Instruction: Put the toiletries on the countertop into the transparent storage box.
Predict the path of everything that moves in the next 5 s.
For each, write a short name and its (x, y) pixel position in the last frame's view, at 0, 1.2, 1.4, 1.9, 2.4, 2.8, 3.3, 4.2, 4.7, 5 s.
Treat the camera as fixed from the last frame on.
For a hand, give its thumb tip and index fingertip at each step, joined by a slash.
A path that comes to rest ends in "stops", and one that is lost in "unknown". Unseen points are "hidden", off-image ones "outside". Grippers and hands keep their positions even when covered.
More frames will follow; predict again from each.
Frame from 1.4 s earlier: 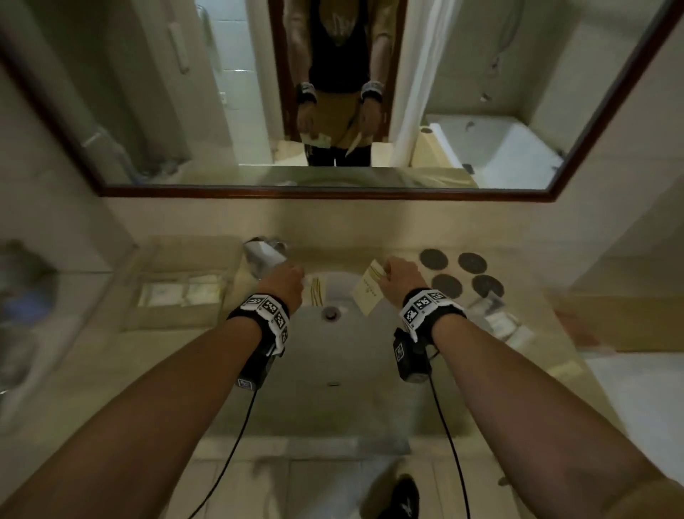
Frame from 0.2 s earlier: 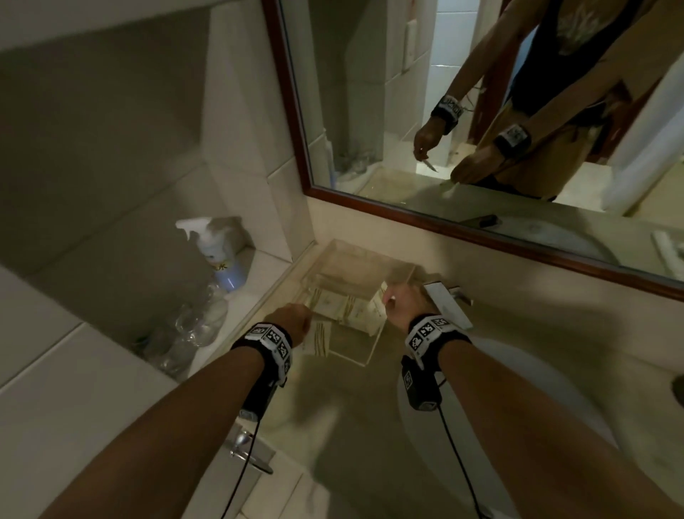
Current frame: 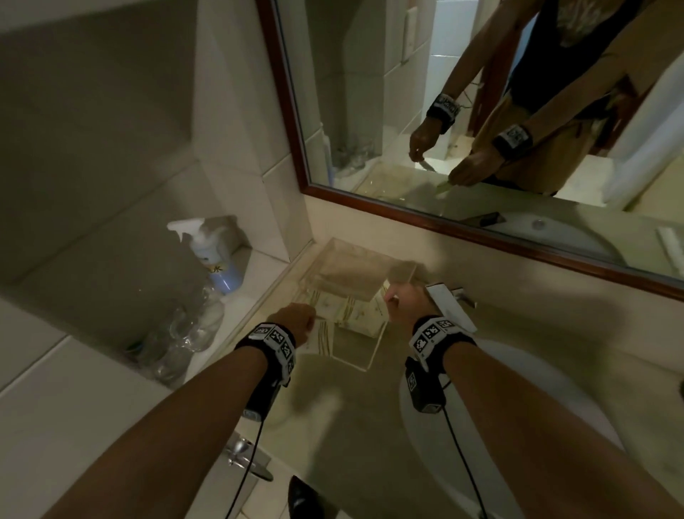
square cream sachet with stripes: (317, 337) (325, 308) (323, 311) (323, 314) (329, 306) (330, 301) (316, 297) hidden hidden hidden
square cream sachet with stripes: (381, 300) (352, 289) (353, 292) (359, 296) (360, 296) (363, 293) (332, 295) (320, 300) (313, 297) (313, 297)
left hand: (301, 328)/(308, 328) (310, 315)/(324, 301) (311, 308)/(322, 305) (295, 329)/(317, 317) (315, 308)/(330, 298) (313, 306)/(325, 299) (304, 306)/(314, 297) (288, 310)/(293, 303) (287, 302)/(291, 299) (287, 301)/(293, 295)
right hand: (397, 300)/(391, 306) (368, 284)/(364, 286) (368, 289)/(364, 289) (375, 295)/(372, 295) (375, 295)/(373, 295) (375, 296)/(371, 295) (346, 302)/(340, 291) (326, 312)/(338, 305) (320, 315)/(319, 300) (326, 308)/(322, 296)

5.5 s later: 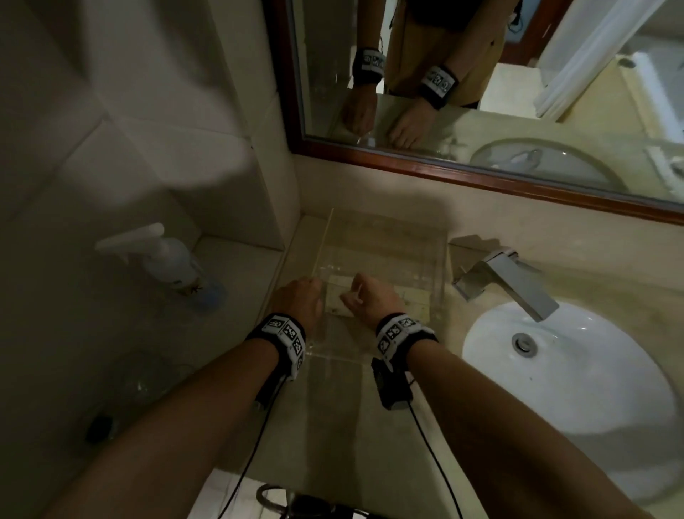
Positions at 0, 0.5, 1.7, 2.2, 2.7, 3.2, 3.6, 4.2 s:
left hand: (318, 297)/(319, 284) (436, 276)/(428, 262) outside outside outside outside outside outside
right hand: (341, 294)/(354, 290) (486, 273)/(496, 289) outside outside outside outside outside outside

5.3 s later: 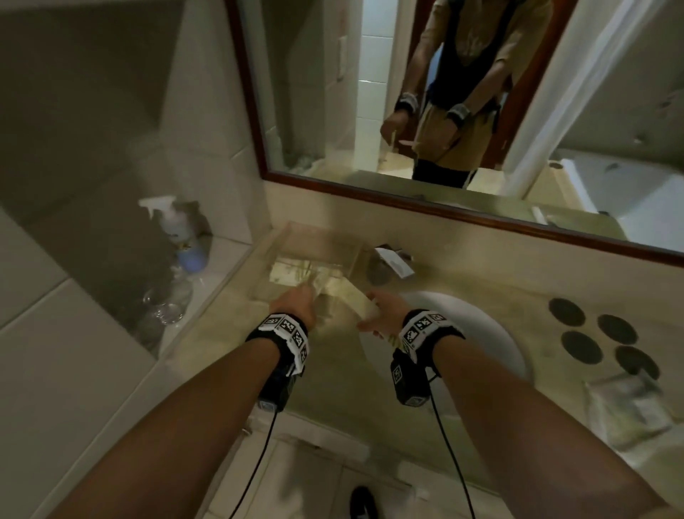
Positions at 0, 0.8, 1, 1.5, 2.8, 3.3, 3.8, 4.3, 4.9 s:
long cream packet: (352, 296) (301, 287) (294, 289) (279, 290) hidden (309, 301) hidden hidden hidden
long cream packet: (317, 284) (273, 272) (267, 273) (260, 261) (304, 299) (303, 298) (305, 294) (301, 289) hidden
left hand: (309, 306)/(309, 300) (269, 276)/(263, 275) (261, 275)/(257, 269) (251, 260)/(252, 258) (295, 298)/(301, 285) (292, 297)/(301, 282) (293, 294)/(296, 285) (295, 283)/(293, 277) (376, 259)/(375, 260)
right hand: (357, 328)/(362, 306) (314, 299)/(312, 280) (307, 299)/(305, 279) (290, 292)/(290, 280) (343, 282)/(343, 283) (335, 281)/(338, 276) (329, 282)/(333, 281) (332, 277)/(334, 277) (403, 285)/(414, 285)

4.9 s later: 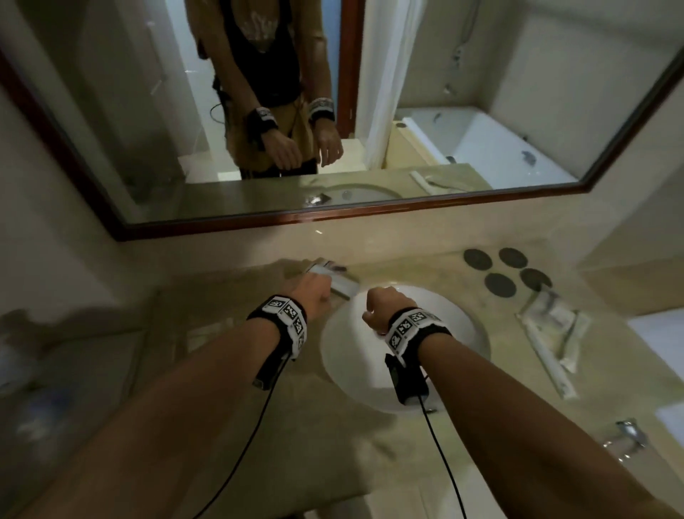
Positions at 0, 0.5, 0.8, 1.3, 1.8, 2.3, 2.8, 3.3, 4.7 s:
long cream packet with stripes: hidden hidden hidden (555, 339) (555, 339) (553, 330) (555, 327) (565, 321) (422, 315)
long white wrapped packet: (575, 340) (575, 340) (575, 340) (575, 340) (575, 340) (590, 332) (596, 326) (605, 327) (448, 276)
left hand: (325, 295)/(323, 295) (514, 311)/(522, 310) (562, 321)/(569, 320) (556, 321)/(554, 321) (567, 332)/(558, 328) (562, 339)/(542, 325) (561, 337)/(545, 323) (565, 338)/(555, 326) (398, 327)/(393, 335)
right hand: (364, 310)/(372, 303) (555, 338)/(567, 341) (613, 360)/(621, 359) (609, 356)/(617, 357) (585, 339)/(578, 330) (592, 341)/(586, 340) (595, 345)/(599, 336) (604, 346)/(611, 341) (460, 303)/(455, 291)

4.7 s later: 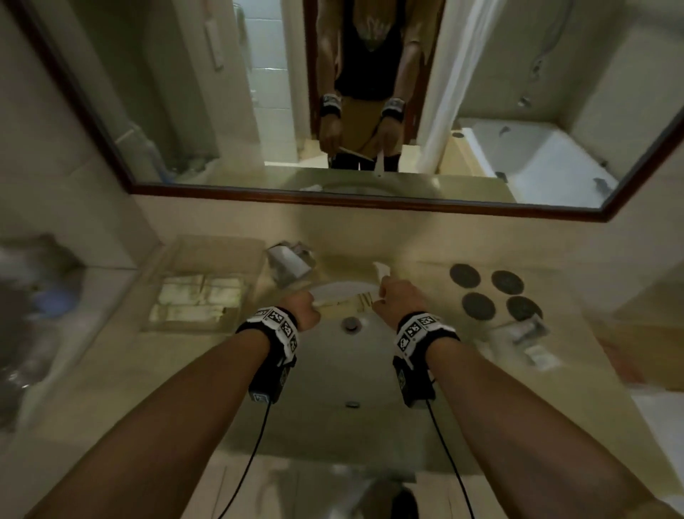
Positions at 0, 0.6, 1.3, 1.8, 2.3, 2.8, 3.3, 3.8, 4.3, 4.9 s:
long cream packet with stripes: (344, 305) (214, 321) (190, 310) (191, 306) (186, 307) (192, 309) (191, 308) (193, 307) (180, 307) (180, 307)
long white wrapped packet: (382, 274) (242, 272) (225, 250) (236, 251) (223, 257) (223, 263) (222, 265) (225, 265) (184, 306) (175, 328)
left hand: (313, 309)/(307, 315) (183, 331)/(182, 329) (164, 312)/(158, 304) (171, 305)/(169, 304) (171, 312)/(170, 300) (171, 317)/(180, 304) (179, 315)/(185, 306) (191, 313)/(197, 309) (137, 303)/(135, 307) (135, 298)/(138, 298)
right hand: (378, 300)/(383, 289) (245, 296)/(248, 295) (227, 271)/(229, 268) (226, 267)/(233, 263) (211, 275)/(217, 269) (211, 281)/(218, 275) (210, 282)/(216, 276) (213, 284)/(220, 277) (202, 301)/(195, 301) (177, 325)/(178, 317)

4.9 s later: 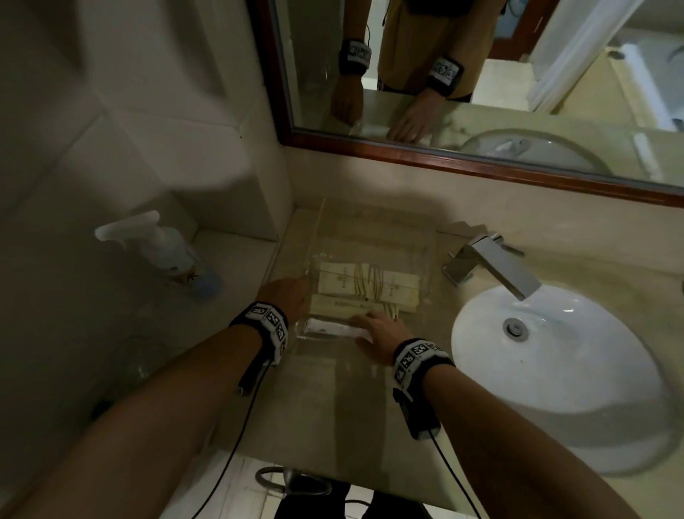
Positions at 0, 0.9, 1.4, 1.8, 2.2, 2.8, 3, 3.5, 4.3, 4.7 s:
long white wrapped packet: (342, 330) (341, 333) (341, 333) (381, 344) stops
left hand: (303, 294)/(301, 291) (325, 332)/(319, 327) (320, 310)/(315, 312) (394, 307)/(386, 308) (563, 367)/(570, 374) outside outside outside outside outside
right hand: (357, 336)/(349, 320) (362, 337)/(344, 327) (349, 342)/(347, 323) (443, 320)/(441, 323) (651, 403)/(643, 392) outside outside outside outside outside

